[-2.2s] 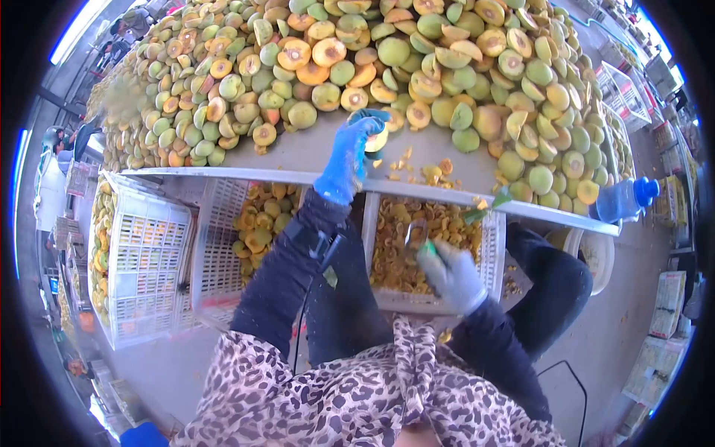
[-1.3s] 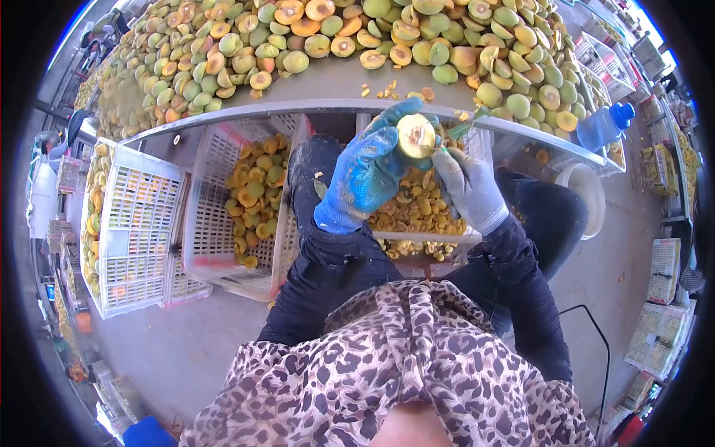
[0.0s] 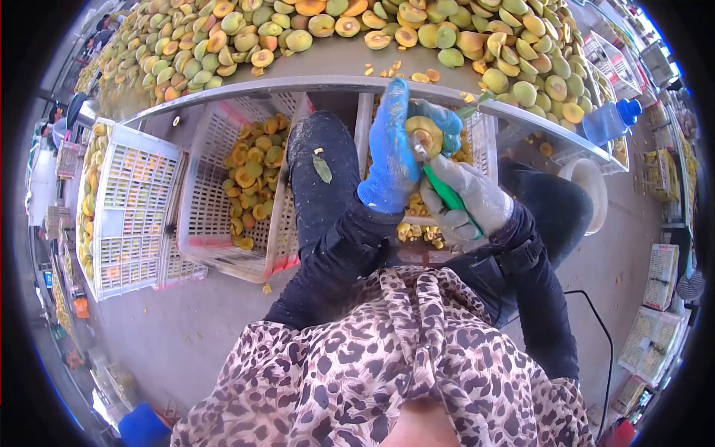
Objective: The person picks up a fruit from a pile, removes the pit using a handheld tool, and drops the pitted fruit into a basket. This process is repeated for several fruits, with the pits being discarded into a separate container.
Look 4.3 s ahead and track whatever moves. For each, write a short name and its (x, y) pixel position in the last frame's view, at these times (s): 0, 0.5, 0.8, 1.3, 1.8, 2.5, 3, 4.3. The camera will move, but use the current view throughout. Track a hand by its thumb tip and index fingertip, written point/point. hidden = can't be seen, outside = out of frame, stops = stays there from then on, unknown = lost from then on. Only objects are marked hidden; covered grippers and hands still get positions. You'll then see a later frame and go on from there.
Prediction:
green-handled pitting tool: (433, 177) (453, 141) (445, 146) (435, 174) (451, 116) (444, 138) (441, 164) (467, 171)
peach half: (422, 136) (409, 127) (406, 163) hidden hidden hidden hidden hidden
peach half: (378, 40) (378, 40) (378, 40) (380, 39) (405, 45) (433, 115) (430, 133) (296, 98)
left hand: (404, 88)/(444, 106) (393, 99)/(409, 102) (400, 141)/(397, 135) (373, 41)/(360, 36) (396, 36)/(412, 33) (430, 74)/(454, 101) (407, 80)/(449, 112) (318, 88)/(307, 92)
right hand: (438, 159)/(443, 206) (447, 145)/(449, 158) (448, 151)/(460, 157) (432, 179)/(441, 178) (444, 122)/(455, 125) (431, 144)/(438, 151) (435, 168)/(446, 201) (464, 170)/(473, 178)

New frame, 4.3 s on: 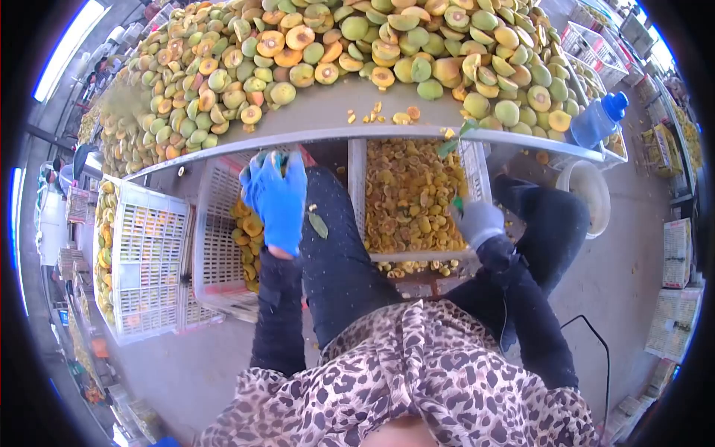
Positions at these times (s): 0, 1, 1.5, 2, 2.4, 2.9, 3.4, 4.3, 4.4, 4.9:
green-handled pitting tool: (457, 203) (428, 156) (412, 188) (412, 199) (413, 224) (417, 226) (426, 197) (410, 211) (441, 183) (428, 198)
peach half: hidden (388, 121) (396, 163) (386, 185) (406, 180) (399, 190) (399, 174) (382, 208) (384, 220) (290, 202)
left hand: (300, 151)/(290, 155) (370, 99)/(407, 115) (390, 154)/(377, 128) (360, 150)/(401, 147) (402, 169)/(374, 128) (393, 163)/(428, 168) (380, 165)/(399, 149) (386, 214)/(378, 199) (383, 217)/(371, 203) (294, 198)/(288, 193)
right hand: (453, 203)/(464, 209) (423, 167)/(424, 168) (401, 197)/(417, 197) (404, 206)/(416, 208) (423, 196)/(416, 228) (419, 211)/(428, 254) (426, 175)/(414, 199) (412, 217)/(428, 215) (437, 194)/(451, 189) (422, 204)/(440, 208)

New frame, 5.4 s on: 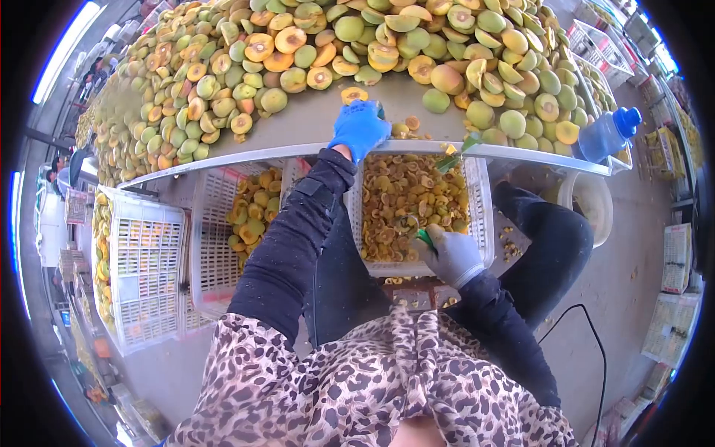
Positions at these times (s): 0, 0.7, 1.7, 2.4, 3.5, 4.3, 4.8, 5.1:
green-handled pitting tool: (422, 235) (398, 224) (412, 284) (441, 211) (381, 237) (422, 228) (418, 191) (395, 190)
peach half: (379, 112) (378, 205) (401, 247) (390, 219) (349, 237) hidden hidden hidden
peach half: (354, 95) (354, 95) (354, 95) (354, 95) (354, 95) (354, 95) (369, 103) (374, 164)
left hand: (386, 120)/(375, 115) (333, 178)/(367, 160) (381, 206)/(409, 217) (381, 216)/(385, 200) (346, 240)/(351, 221) (300, 159)/(277, 140) (370, 98)/(371, 97) (343, 142)/(374, 136)
right hand: (418, 241)/(433, 240) (395, 232)/(401, 235) (407, 263)/(420, 300) (432, 215)/(439, 216) (380, 244)/(396, 239) (419, 235)/(431, 231) (413, 201)/(419, 202) (388, 199)/(395, 200)

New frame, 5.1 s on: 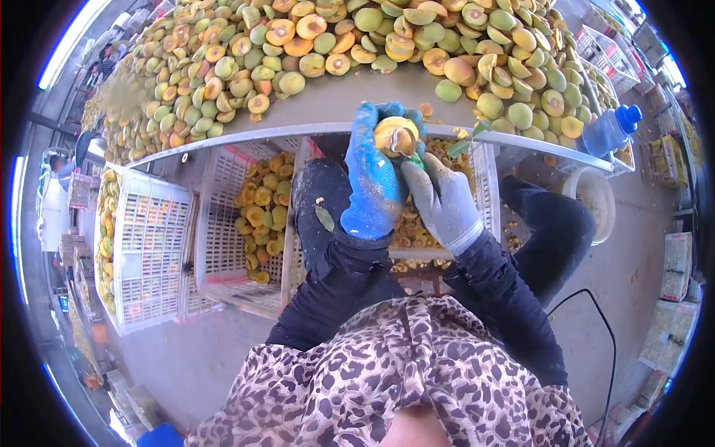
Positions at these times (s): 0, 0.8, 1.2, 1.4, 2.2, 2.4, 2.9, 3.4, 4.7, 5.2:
green-handled pitting tool: (414, 161) (438, 228) (456, 179) (437, 174) (432, 207) (431, 194) (437, 166) (418, 195) (453, 171) (464, 188)
peach half: (395, 136) (432, 191) (413, 172) (410, 191) hidden hidden hidden hidden hidden hidden
peach half: (400, 47) (400, 47) (400, 47) (400, 47) (410, 48) (399, 63) (403, 145) (397, 176) (392, 173) (275, 186)
left hand: (368, 113)/(396, 110) (418, 146)/(445, 170) (392, 153)/(406, 148) (403, 177)/(398, 166) (412, 52)/(396, 34) (394, 56)/(395, 55) (367, 132)/(397, 111) (382, 155)/(404, 138) (364, 149)/(381, 140) (296, 176)/(292, 174)
right hand: (408, 167)/(413, 172) (442, 205)/(442, 252) (446, 188)/(457, 198) (439, 181)/(453, 184) (428, 210)/(438, 211) (428, 200)/(437, 196) (432, 177)/(432, 182) (411, 203)/(408, 199) (445, 176)/(456, 189) (457, 190)/(469, 194)

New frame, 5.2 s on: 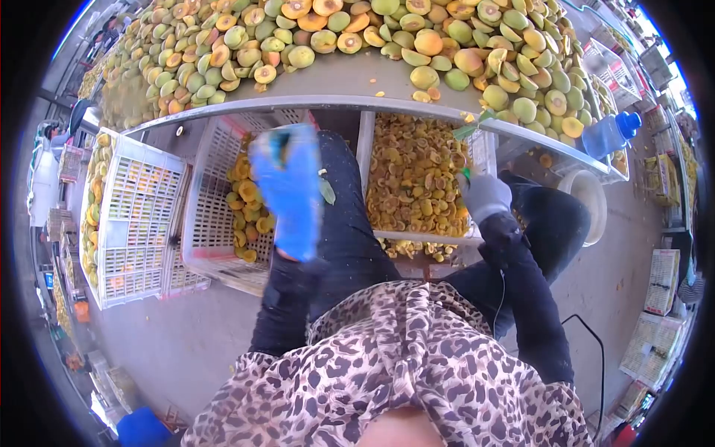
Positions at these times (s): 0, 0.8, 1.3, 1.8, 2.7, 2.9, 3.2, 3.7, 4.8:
green-handled pitting tool: (466, 173) (450, 162) (437, 133) (433, 156) (440, 202) (440, 202) (461, 157) (471, 165) (453, 113)
peach half: (423, 77) (419, 70) (420, 106) (415, 134) (427, 152) (429, 165) (406, 142) (406, 173) hidden
peach half: hidden (413, 55) (413, 55) (413, 55) (413, 55) (413, 55) (413, 55) (413, 55) (423, 87)
left hand: (306, 136)/(300, 135) (423, 67)/(422, 65) (395, 83)/(422, 86) (398, 100)/(415, 89) (414, 110)/(430, 116) (419, 116)/(443, 140) (387, 122)/(409, 122) (383, 133)/(385, 142) (399, 59)/(426, 58)
right hand: (459, 174)/(470, 179) (443, 168)/(451, 173) (428, 137)/(432, 143) (430, 157)/(428, 161) (438, 171)/(437, 217) (443, 178)/(444, 222) (453, 157)/(451, 184) (463, 169)/(474, 174) (448, 121)/(451, 128)

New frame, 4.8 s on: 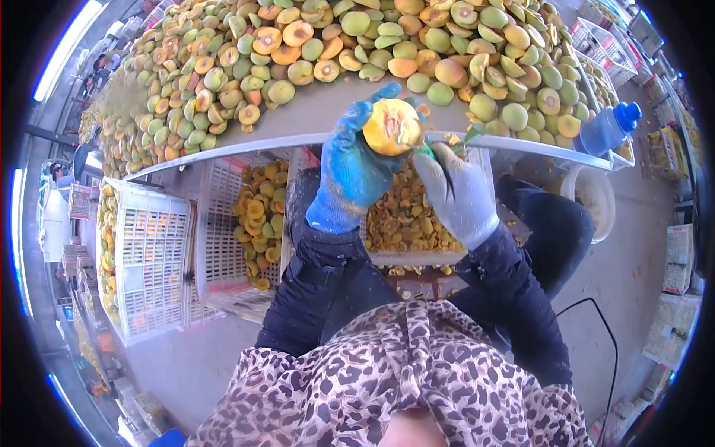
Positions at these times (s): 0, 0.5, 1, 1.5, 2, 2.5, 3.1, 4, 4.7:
green-handled pitting tool: (426, 150) (405, 200) (417, 201) (421, 203) (423, 244) (432, 229) (459, 178) (462, 185) (434, 197)
peach half: (391, 126) (382, 175) (395, 176) (397, 183) (406, 190) (372, 171) (370, 222) hidden hidden
peach half: hidden hidden hidden hidden hidden hidden hidden (433, 92) (415, 185)
left hand: (359, 105)/(392, 91) (333, 148)/(388, 137) (363, 154)/(398, 139) (383, 163)/(388, 138) (389, 163)/(403, 152) (325, 152)/(363, 137) (350, 195)/(351, 189) (438, 94)/(439, 86) (393, 149)/(432, 157)
right hand: (420, 162)/(426, 165) (393, 212)/(400, 211) (407, 207)/(418, 205) (407, 214)/(418, 210) (413, 220)/(422, 259) (448, 196)/(435, 248) (451, 180)/(465, 189) (456, 193)/(460, 188) (427, 205)/(436, 205)

